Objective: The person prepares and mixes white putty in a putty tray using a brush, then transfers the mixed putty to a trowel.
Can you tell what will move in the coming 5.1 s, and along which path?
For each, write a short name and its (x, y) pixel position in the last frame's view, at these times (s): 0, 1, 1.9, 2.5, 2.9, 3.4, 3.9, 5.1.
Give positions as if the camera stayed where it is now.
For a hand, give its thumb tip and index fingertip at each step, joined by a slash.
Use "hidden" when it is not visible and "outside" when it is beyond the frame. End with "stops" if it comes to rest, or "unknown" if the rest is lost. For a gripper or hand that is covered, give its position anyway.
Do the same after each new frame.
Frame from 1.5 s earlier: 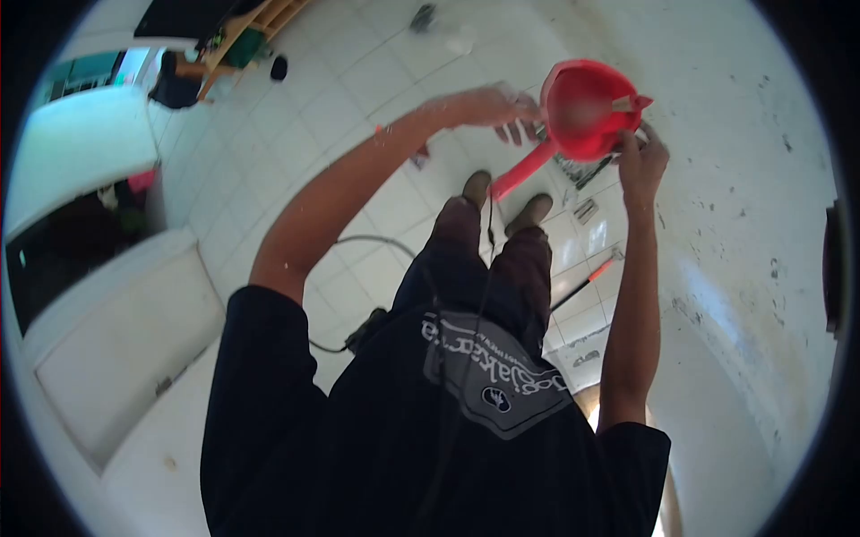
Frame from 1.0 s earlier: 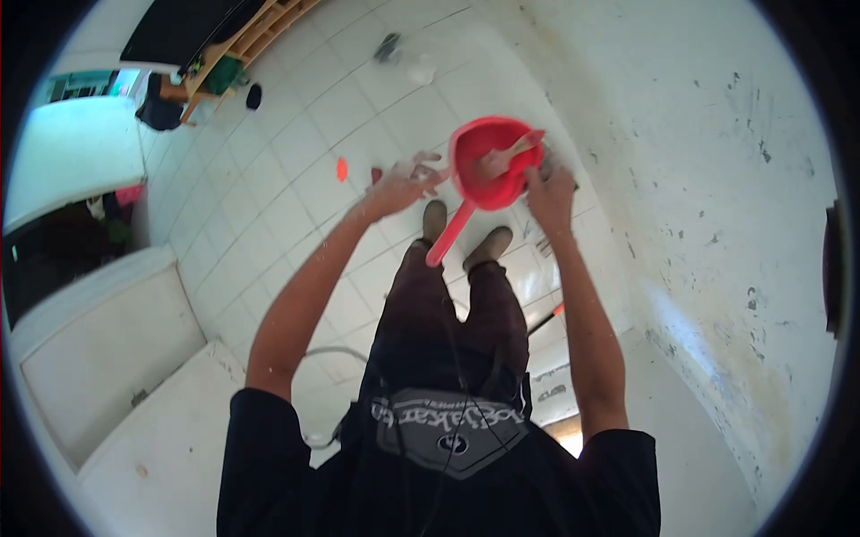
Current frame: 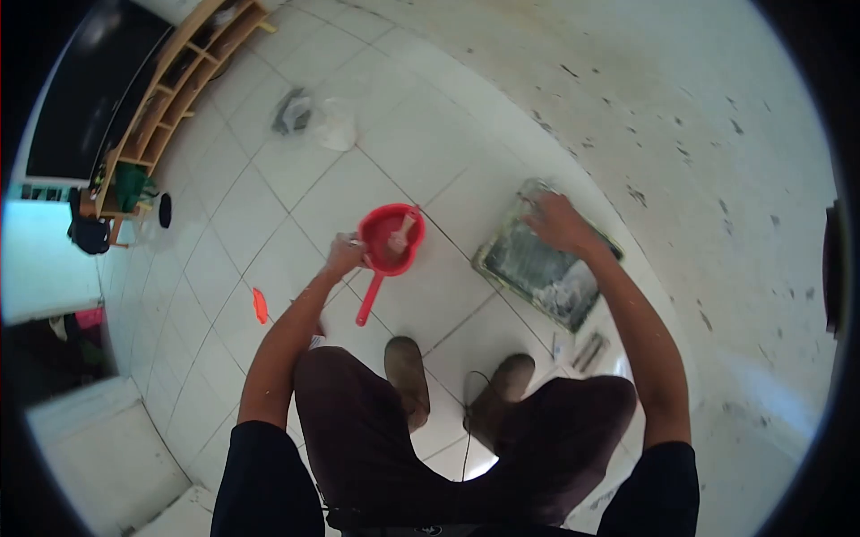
red plastic water dipper: (391, 240) (427, 245) stops
paintbrush with red-tipped wooden handle: (400, 236) (440, 240) stops
green putty tray: (547, 259) (546, 255) (546, 255) (550, 236) (552, 239) (550, 251) stops
clear plastic bag of white powder: (335, 125) (335, 125) (338, 128) (374, 140) (434, 157) (546, 360) (536, 345) (509, 320)
left hand: (367, 245)/(371, 242) (325, 149)/(319, 120) (329, 140)/(326, 128) (353, 115)/(358, 104) (417, 114)/(408, 87) (548, 359)/(546, 343) (508, 361)/(510, 359) (478, 347)/(480, 346)
right hand: (525, 220)/(523, 201) (561, 253)/(558, 242) (593, 317)/(594, 316) (586, 307)/(583, 310) (586, 304)/(582, 309) (610, 317)/(602, 318) (557, 355)/(564, 356) (500, 321)/(499, 314)

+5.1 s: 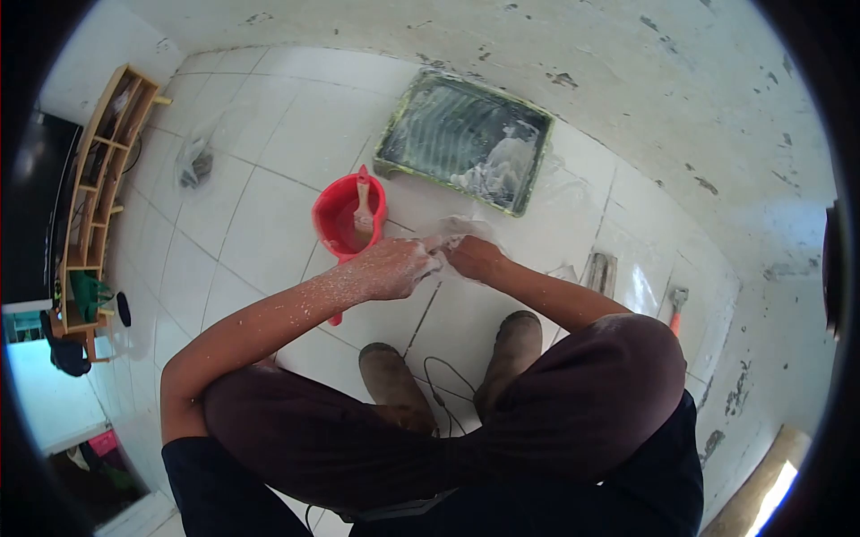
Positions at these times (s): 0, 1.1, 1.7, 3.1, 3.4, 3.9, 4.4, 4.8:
clear plastic bag of white powder: (457, 244) (471, 242) (479, 234) (477, 230) (477, 230) (478, 233) stops
left hand: (416, 276)/(419, 274) (420, 261)/(444, 252) (418, 257)/(441, 248) (416, 263)/(442, 254) (414, 262)/(440, 252) (415, 260)/(441, 252) (412, 266)/(442, 253) (413, 274)/(445, 259)
right hand: (452, 256)/(449, 250) (463, 246)/(463, 243) (466, 243)/(467, 227) (512, 175)/(510, 170) (508, 186)/(506, 183) (502, 169)/(506, 163) (464, 253)/(463, 245) (468, 258)/(473, 258)

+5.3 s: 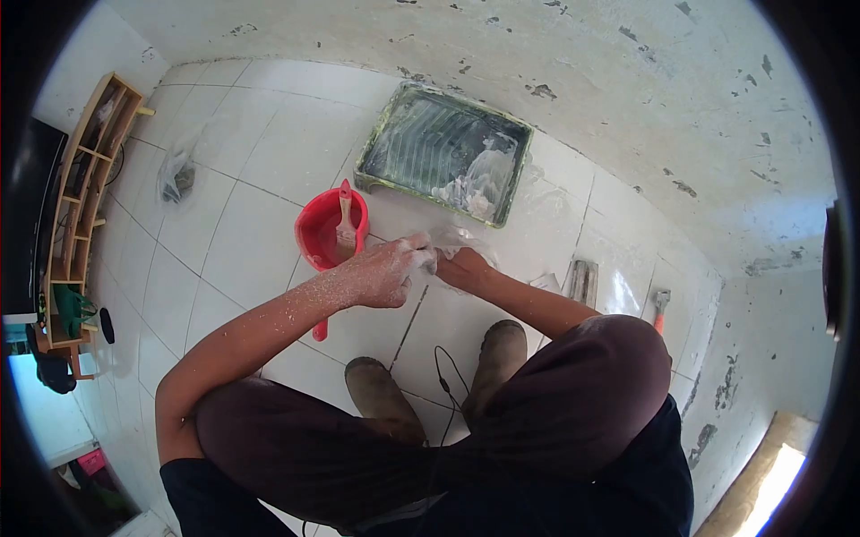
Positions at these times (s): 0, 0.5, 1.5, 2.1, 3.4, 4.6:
right hand: (433, 265)/(428, 255) (443, 263)/(444, 258) (479, 200)/(488, 186) (487, 199)/(485, 193) (495, 198)/(486, 193) (488, 187)/(482, 171)

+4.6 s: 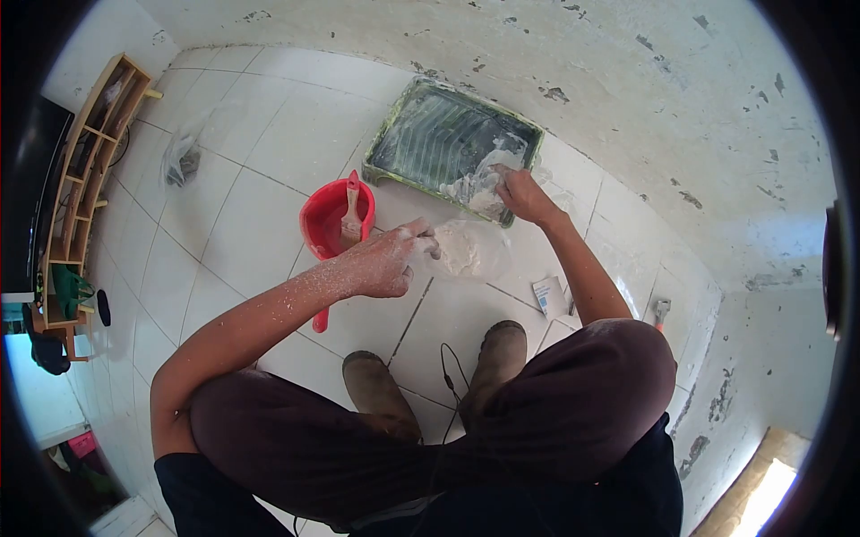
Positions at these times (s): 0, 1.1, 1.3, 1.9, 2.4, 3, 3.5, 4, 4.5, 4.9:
red plastic water dipper: (337, 220) (337, 220) (337, 220) (337, 220) (337, 220) (337, 220) (337, 223) (357, 217) (459, 127) (480, 143)
paintbrush with red-tipped wooden handle: (352, 213) (352, 213) (352, 213) (352, 213) (352, 213) (352, 213) (352, 215) (377, 209) (476, 127) (493, 145)
clear plastic bag of white powder: (469, 250) (467, 247) (468, 246) (468, 227) (367, 76) (268, 177) (280, 177) stops
left hand: (399, 266)/(431, 258) (401, 266)/(417, 265) (405, 266)/(418, 263) (441, 220)/(450, 220) (245, 12)/outside (258, 168)/(260, 163) (327, 260)/(316, 267) (343, 260)/(340, 283) (418, 170)/(386, 186) (449, 175)/(419, 180)
right hand: (497, 186)/(492, 170) (497, 193)/(498, 185) (502, 190)/(501, 184) (517, 192)/(517, 186) (501, 189)/(503, 182) (499, 189)/(503, 183) (494, 192)/(493, 183) (498, 184)/(504, 176) (516, 129)/(527, 110) (513, 132)/(517, 133)

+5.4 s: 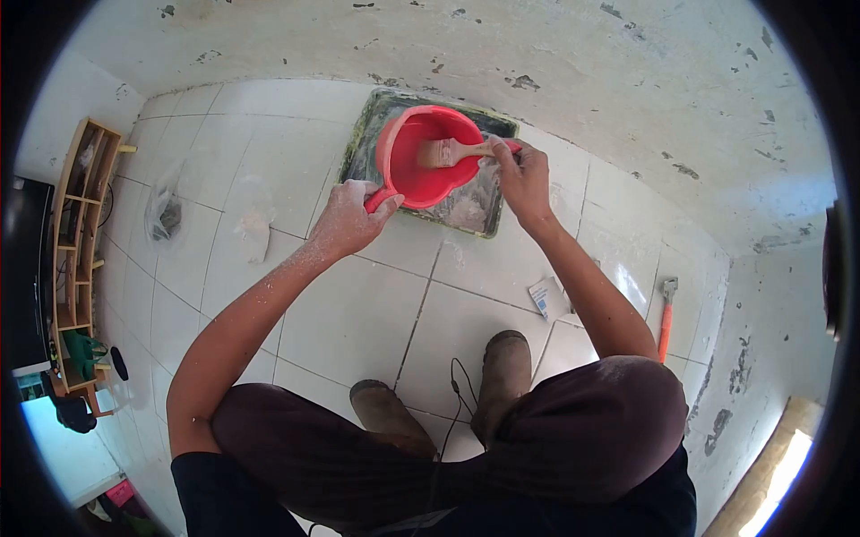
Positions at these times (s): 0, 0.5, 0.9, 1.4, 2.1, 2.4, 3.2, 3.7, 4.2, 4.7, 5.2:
red plastic water dipper: (429, 157) (408, 161) (416, 160) (424, 162) (431, 163) (420, 160) (418, 164) (435, 169) (415, 159) (415, 160) (425, 165)
paintbrush with red-tipped wooden handle: (461, 152) (499, 175) (496, 194) (506, 184) (475, 161) (501, 169) (501, 172) (466, 166) (506, 183) (501, 186) (488, 155)
left hand: (402, 198)/(381, 204) (381, 201)/(363, 208) (386, 201)/(365, 207) (397, 203)/(374, 208) (406, 203)/(381, 208) (395, 198)/(374, 203) (393, 202)/(372, 207) (409, 210)/(381, 213) (392, 200)/(370, 206) (391, 202)/(370, 207) (403, 207)/(376, 212)
right hand: (493, 139)/(490, 149) (537, 157)/(529, 169) (516, 189)/(519, 188) (534, 173)/(532, 177) (515, 156)/(504, 167) (543, 158)/(533, 167) (534, 169)/(531, 168) (509, 166)/(498, 176) (542, 171)/(536, 179) (526, 184)/(527, 183) (529, 151)/(518, 160)

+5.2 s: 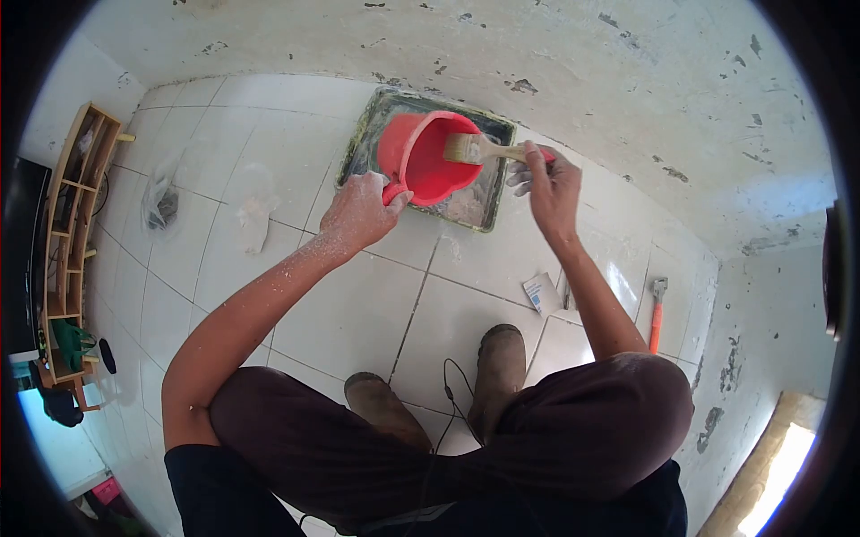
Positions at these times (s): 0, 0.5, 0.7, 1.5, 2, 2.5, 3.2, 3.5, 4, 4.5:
paintbrush with red-tipped wooden handle: (489, 150) (480, 158) (498, 164) (505, 181) (482, 159) (491, 163) (507, 184) (511, 175) (473, 166) (505, 175)
right hand: (530, 145)/(519, 155) (532, 154)/(517, 164) (546, 151)/(534, 163) (534, 171)/(534, 176) (518, 153)/(510, 164) (543, 157)/(530, 169) (540, 171)/(538, 177) (546, 167)/(543, 171) (512, 166)/(505, 176) (553, 159)/(542, 172)

